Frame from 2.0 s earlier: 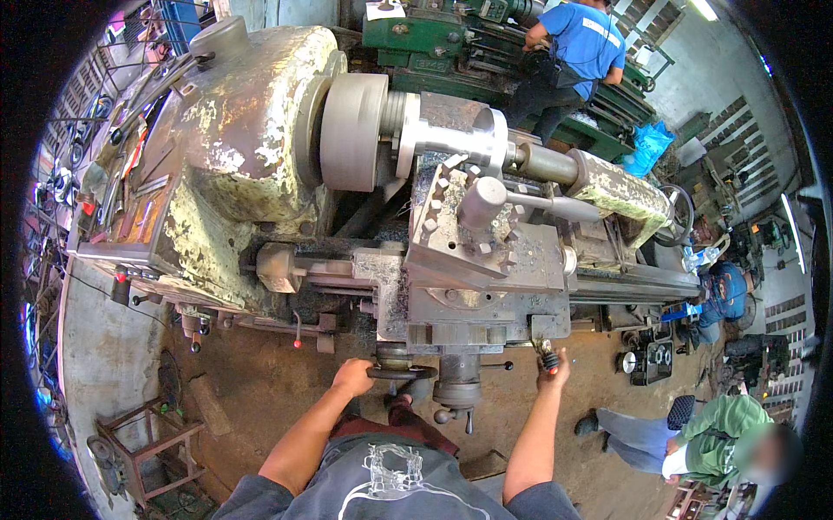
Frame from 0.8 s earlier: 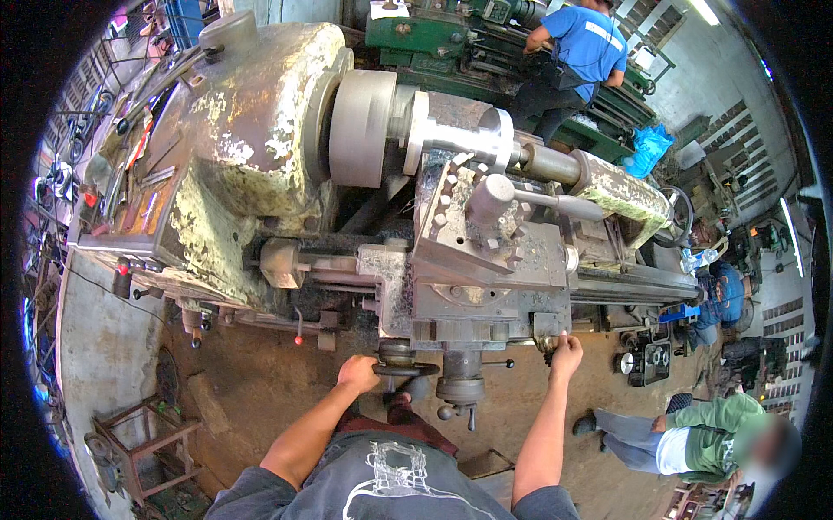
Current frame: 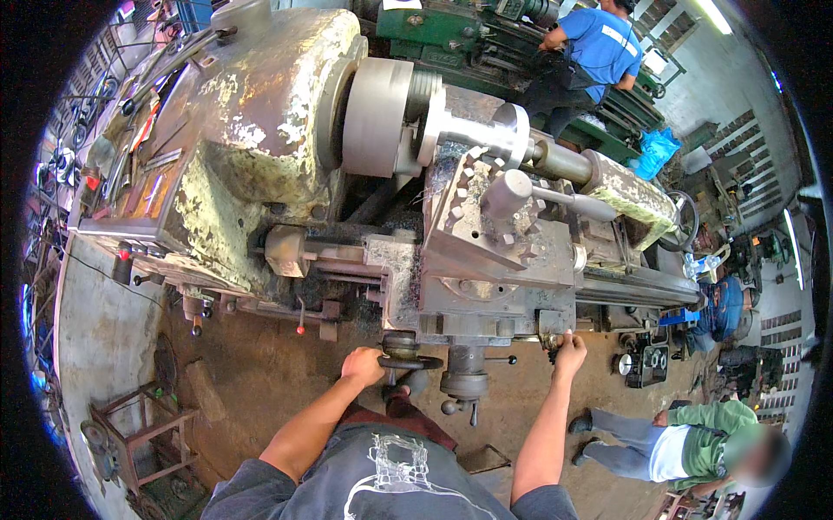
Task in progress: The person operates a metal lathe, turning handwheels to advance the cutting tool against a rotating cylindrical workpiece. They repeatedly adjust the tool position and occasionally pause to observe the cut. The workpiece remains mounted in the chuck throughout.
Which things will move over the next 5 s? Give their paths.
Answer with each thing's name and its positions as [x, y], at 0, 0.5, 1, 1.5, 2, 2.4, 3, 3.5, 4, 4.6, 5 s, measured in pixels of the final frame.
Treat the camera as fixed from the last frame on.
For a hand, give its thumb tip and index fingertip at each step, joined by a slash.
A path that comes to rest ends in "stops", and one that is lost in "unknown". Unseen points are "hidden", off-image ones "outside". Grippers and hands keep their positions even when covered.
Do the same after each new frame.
dark spoked carriage handwheel: [409, 361] [411, 361] [410, 361] [409, 363] [405, 363] [406, 364] [404, 368] [401, 374] stops
left hand: [378, 370]/[379, 358] [380, 369]/[380, 358] [381, 367]/[382, 357] [381, 371]/[378, 357] [381, 372]/[375, 356] [380, 376]/[375, 355] [370, 358]/[372, 362] [368, 358]/[368, 366] [370, 366]/[369, 370] [365, 363]/[366, 368] [362, 358]/[365, 363]
right hand: [568, 330]/[562, 340] [569, 331]/[562, 340] [568, 331]/[561, 342] [484, 380]/[484, 371] [473, 395]/[460, 386] [454, 396]/[474, 389] [442, 395]/[494, 383] [440, 395]/[491, 383] stops

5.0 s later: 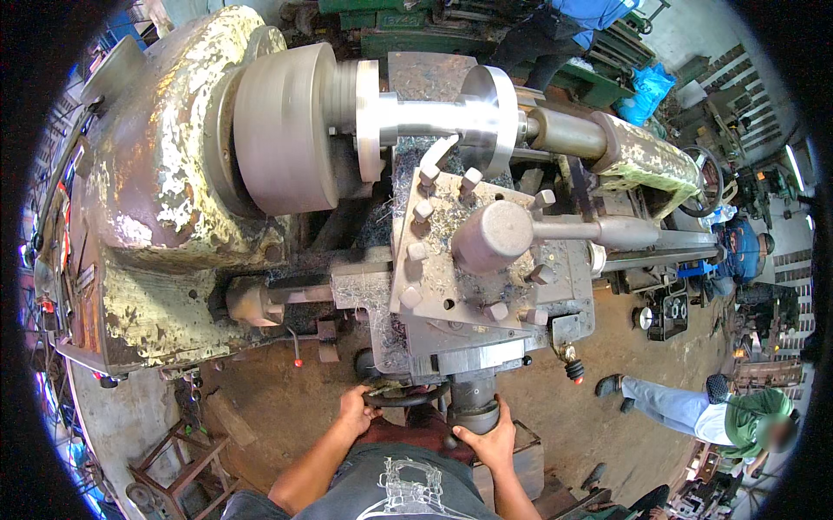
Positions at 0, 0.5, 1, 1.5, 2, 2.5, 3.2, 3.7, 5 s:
left hand: [365, 385]/[370, 388] [370, 385]/[371, 389] [368, 386]/[368, 390] [375, 389]/[376, 391] [369, 389]/[372, 392] [368, 387]/[371, 392] [372, 389]/[370, 390] [368, 387]/[370, 391] [373, 400]/[368, 382]

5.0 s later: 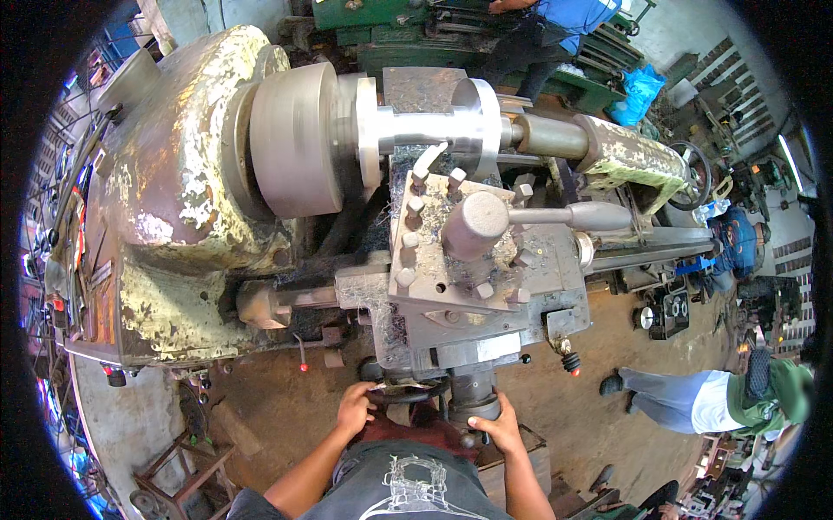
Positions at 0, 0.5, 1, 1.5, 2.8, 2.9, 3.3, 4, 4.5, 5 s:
dark spoked carriage handwheel: [409, 391] [410, 391] [405, 388] [404, 387] [401, 389] [395, 388] [384, 389] [397, 386] [404, 380] [411, 379]
ribbed black lever with red tip: [571, 361] [571, 361] [571, 361] [571, 361] [571, 361] [571, 361] [571, 361] [569, 361] [584, 374] [572, 367]
left hand: [377, 400]/[372, 384] [377, 400]/[377, 392] [379, 396]/[371, 394] [376, 394]/[372, 389] [375, 393]/[371, 390] [368, 393]/[367, 390] [356, 393]/[360, 387] [368, 395]/[368, 385] [375, 388]/[370, 382] [383, 390]/[374, 380]
right hand: [469, 421]/[484, 390] [469, 420]/[487, 387] [469, 419]/[485, 387] [462, 421]/[493, 383] [483, 408]/[487, 387] [512, 373]/[509, 369] [514, 352]/[507, 359] [542, 345]/[540, 346] [566, 326]/[570, 329] [575, 317]/[578, 325]

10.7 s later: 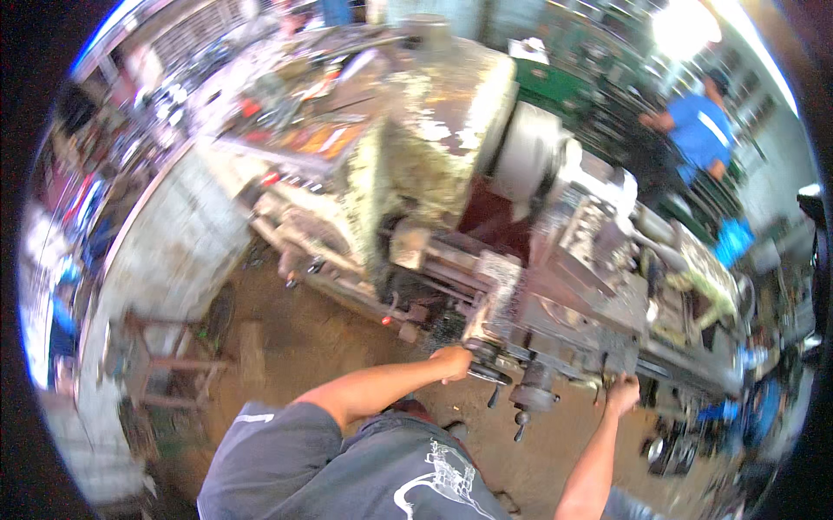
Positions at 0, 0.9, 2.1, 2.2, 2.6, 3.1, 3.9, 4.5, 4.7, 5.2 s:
left hand: [453, 371]/[454, 372] [464, 355]/[463, 349] [453, 373]/[454, 360] [453, 374]/[454, 358] [451, 375]/[452, 357] [455, 372]/[455, 355] [457, 375]/[453, 357] [455, 374]/[455, 357] [458, 376]/[456, 357] [337, 393]/[329, 387]
right hand: [623, 372]/[622, 381] [615, 363]/[621, 367] [587, 391]/[616, 385] [584, 393]/[612, 387] [538, 396]/[552, 390] [606, 383]/[616, 380] [613, 379]/[616, 383] [615, 382]/[617, 386] [615, 382]/[616, 386] [621, 389]/[620, 390]

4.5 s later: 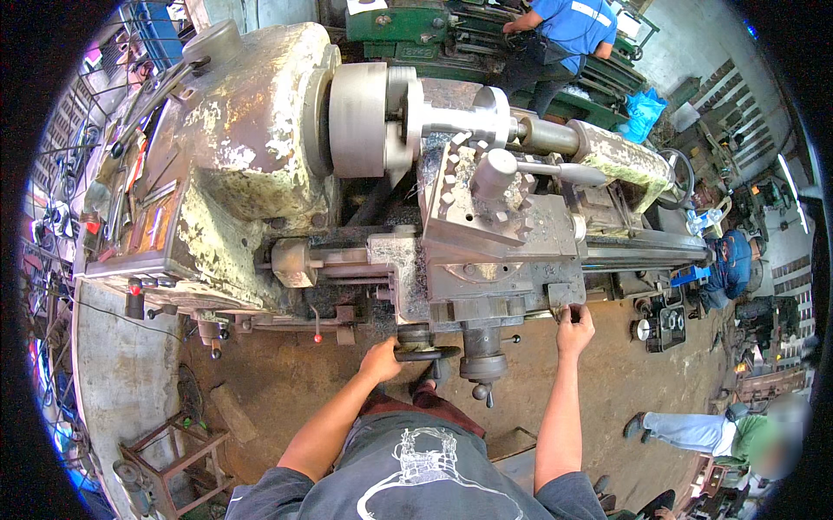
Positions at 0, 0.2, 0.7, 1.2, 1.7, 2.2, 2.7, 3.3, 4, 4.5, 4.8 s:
ribbed black lever with red tip: [574, 315] [575, 315] [576, 321] [572, 328] stops
left hand: [403, 362]/[396, 345] [407, 364]/[397, 345] [315, 423]/[305, 420] [348, 438]/[346, 433] [379, 367]/[372, 343] [384, 369]/[385, 349] [397, 364]/[389, 354] [398, 369]/[389, 357] [403, 371]/[395, 359] [401, 368]/[396, 360] [398, 367]/[396, 358]
right hand: [568, 306]/[571, 309] [568, 307]/[571, 310] [577, 311]/[578, 312] [574, 323]/[582, 314] [530, 343]/[529, 343] [512, 350]/[512, 346] [505, 343]/[501, 345] [515, 336]/[510, 334] [525, 336]/[516, 337] [532, 334]/[521, 338] [560, 332]/[554, 331]

